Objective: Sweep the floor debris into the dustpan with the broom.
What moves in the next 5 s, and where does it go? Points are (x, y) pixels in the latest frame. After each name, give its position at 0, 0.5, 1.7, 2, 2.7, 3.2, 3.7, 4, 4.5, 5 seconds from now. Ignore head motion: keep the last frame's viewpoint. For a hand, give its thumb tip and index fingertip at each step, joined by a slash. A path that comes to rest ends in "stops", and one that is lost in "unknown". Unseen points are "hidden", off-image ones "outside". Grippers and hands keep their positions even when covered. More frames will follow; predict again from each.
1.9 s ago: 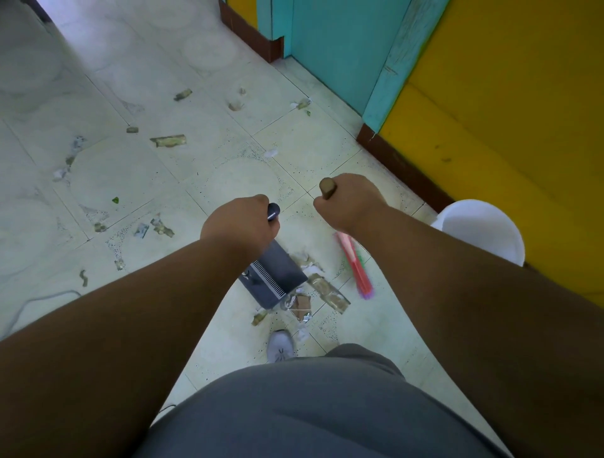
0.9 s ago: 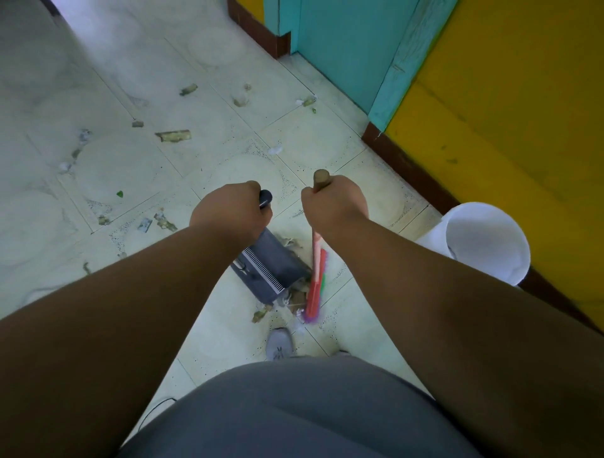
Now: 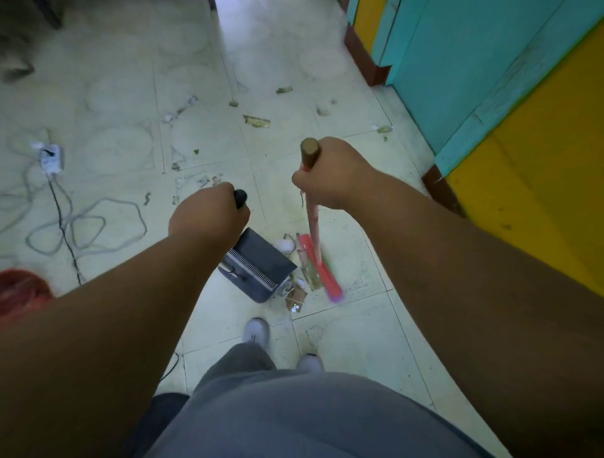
red broom with pink handle: (317, 255) (265, 232) (169, 149) (97, 135) (37, 143) (33, 91) (89, 59) (86, 36) (66, 72) (109, 81)
gray long-handled dustpan: (255, 265) (220, 306) (157, 225) (111, 210) (40, 203) (42, 142) (62, 102) (73, 90) (67, 118) (79, 95)
pile of paper and leaf scraps: (210, 181) (210, 181) (210, 181) (108, 129) (183, 160) (202, 168) stops
left hand: (237, 193)/(227, 206) (189, 233)/(181, 247) (109, 173)/(105, 186) (46, 163)/(41, 172) outside outside (10, 74)/(7, 81) (20, 65)/(17, 70) (20, 85)/(17, 90) (39, 68)/(36, 73)
right hand: (302, 173)/(308, 175) (281, 248)/(277, 252) (188, 132)/(183, 138) (123, 104)/(116, 108) (41, 89)/(53, 98) (49, 38)/(57, 44) outside/(94, 2) outside (59, 12)/(67, 24) (88, 32)/(100, 41)

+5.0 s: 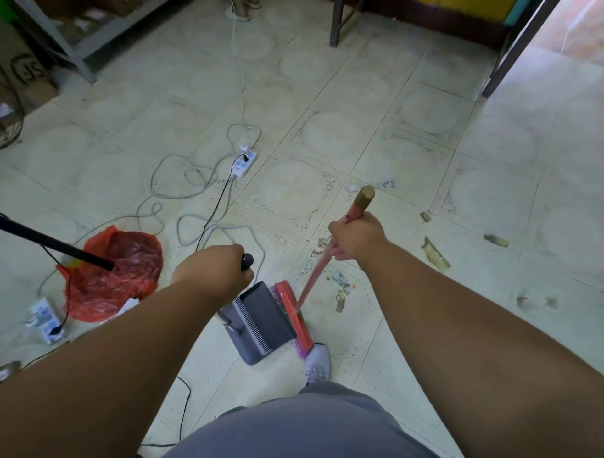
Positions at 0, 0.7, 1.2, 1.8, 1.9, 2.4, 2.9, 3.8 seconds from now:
red broom with pink handle: (305, 295) (362, 222) (352, 229) (303, 196) (300, 187) (355, 158) (431, 147) (359, 51)
gray long-handled dustpan: (257, 322) (307, 250) (281, 231) (247, 196) (250, 190) (305, 161) (380, 137) (334, 85)
pile of paper and leaf scraps: (341, 286) (361, 257) (361, 250) (361, 250) (361, 250) (361, 250) (383, 249) hidden
left hand: (244, 260)/(237, 264) (283, 207)/(278, 210) (283, 172)/(278, 175) (255, 139)/(245, 141) (255, 138)/(247, 140) (300, 114)/(294, 117) (376, 93)/(373, 94) (346, 41)/(339, 44)
right hand: (330, 226)/(334, 232) (391, 168)/(392, 172) (391, 176)/(392, 179) (354, 153)/(354, 159) (352, 147)/(352, 155) (410, 111)/(410, 117) (496, 102)/(489, 112) (370, 55)/(369, 57)

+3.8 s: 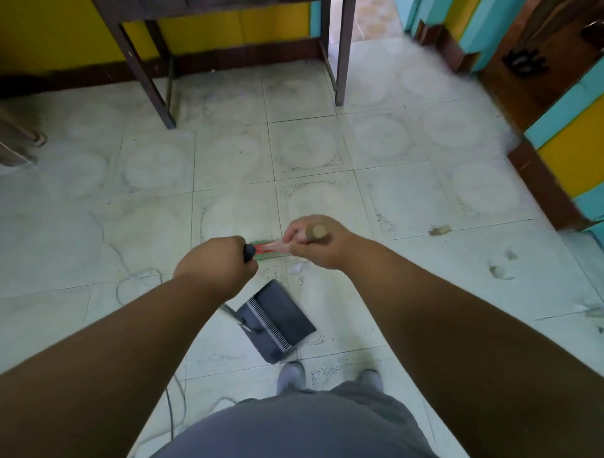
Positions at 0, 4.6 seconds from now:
red broom with pink handle: (272, 248) (413, 206)
gray long-handled dustpan: (275, 321) (361, 259)
left hand: (249, 251)/(240, 257) (352, 185)/(345, 188)
right hand: (290, 247)/(288, 247) (467, 247)/(450, 245)

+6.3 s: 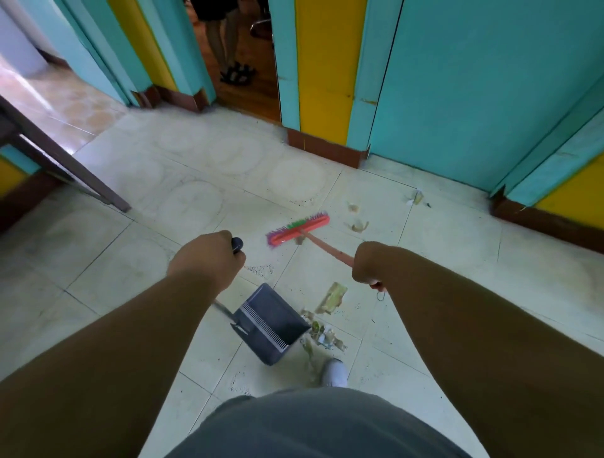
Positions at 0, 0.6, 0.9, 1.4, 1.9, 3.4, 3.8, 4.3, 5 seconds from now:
red broom with pink handle: (313, 239) (280, 222) (253, 230) (245, 253) (305, 222) (326, 151) (311, 179) (283, 233) (379, 175)
gray long-handled dustpan: (268, 324) (235, 262) (186, 256) (184, 244) (218, 237) (272, 138) (263, 156) (252, 188) (294, 170)
pile of paper and leaf scraps: (323, 330) (323, 330) (323, 330) (227, 278) (317, 326) (317, 326) (317, 326) (261, 240) (319, 333)
left hand: (231, 245)/(225, 253) (210, 203)/(204, 207) (190, 197)/(178, 201) (209, 191)/(198, 195) (245, 177)/(234, 181) (300, 111)/(292, 110) (301, 125)/(300, 123) (300, 154)/(299, 152) (336, 125)/(324, 121)
right hand: (367, 271)/(369, 267) (313, 247)/(316, 246) (286, 262)/(293, 263) (283, 285)/(290, 288) (335, 278)/(339, 281) (334, 178)/(343, 183) (322, 213)/(329, 222) (283, 284)/(292, 292) (361, 224)/(364, 232)

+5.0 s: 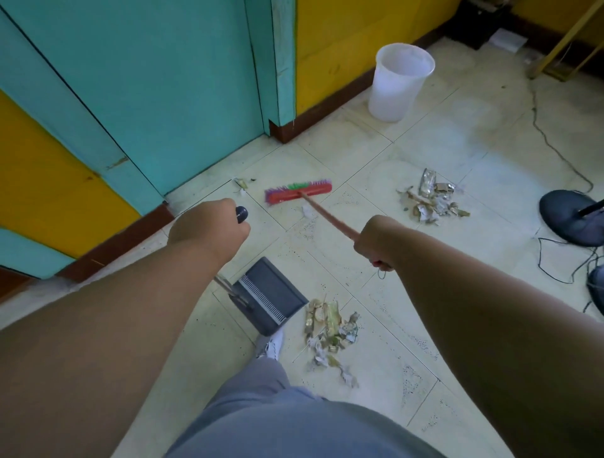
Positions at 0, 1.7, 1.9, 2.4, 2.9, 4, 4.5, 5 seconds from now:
red broom with pink handle: (314, 205) (402, 345) (388, 313) (288, 237) (233, 181) (214, 97) (198, 128) (166, 184)
gray long-handled dustpan: (266, 296) (304, 345) (303, 336) (243, 273) (185, 212) (185, 121) (163, 153) (109, 218)
left hand: (235, 216)/(226, 226) (299, 235)/(287, 236) (292, 230)/(280, 233) (221, 188)/(211, 192) (172, 148)/(157, 153) (145, 103)/(137, 108) (124, 125)/(112, 132) (91, 158)/(80, 167)
right hand: (366, 249)/(371, 250) (509, 399)/(508, 410) (482, 368)/(477, 387) (349, 277)/(356, 286) (279, 215)/(286, 219) (242, 118)/(246, 116) (238, 133)/(242, 133) (210, 165)/(213, 164)

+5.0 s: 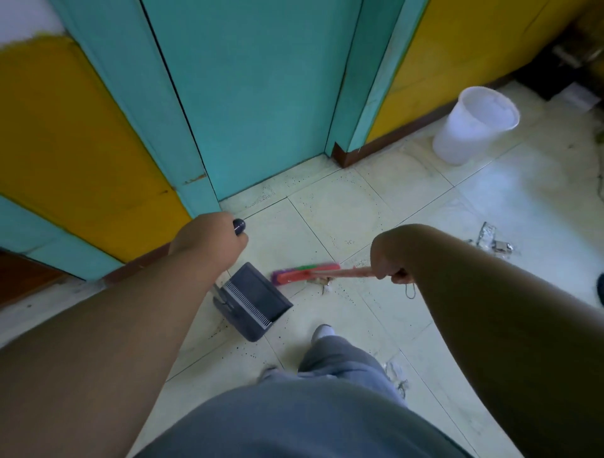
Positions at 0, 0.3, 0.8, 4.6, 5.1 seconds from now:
red broom with pink handle: (323, 274) (310, 271) (339, 310) hidden outside
gray long-handled dustpan: (251, 301) (242, 326) (273, 363) outside outside
pile of paper and leaf scraps: (395, 376) (395, 376) (395, 376) hidden outside
left hand: (239, 226)/(225, 234) (227, 245)/(214, 255) (254, 281)/(236, 287) outside outside
right hand: (385, 268)/(388, 266) (381, 280)/(384, 277) (411, 344)/(411, 333) unknown

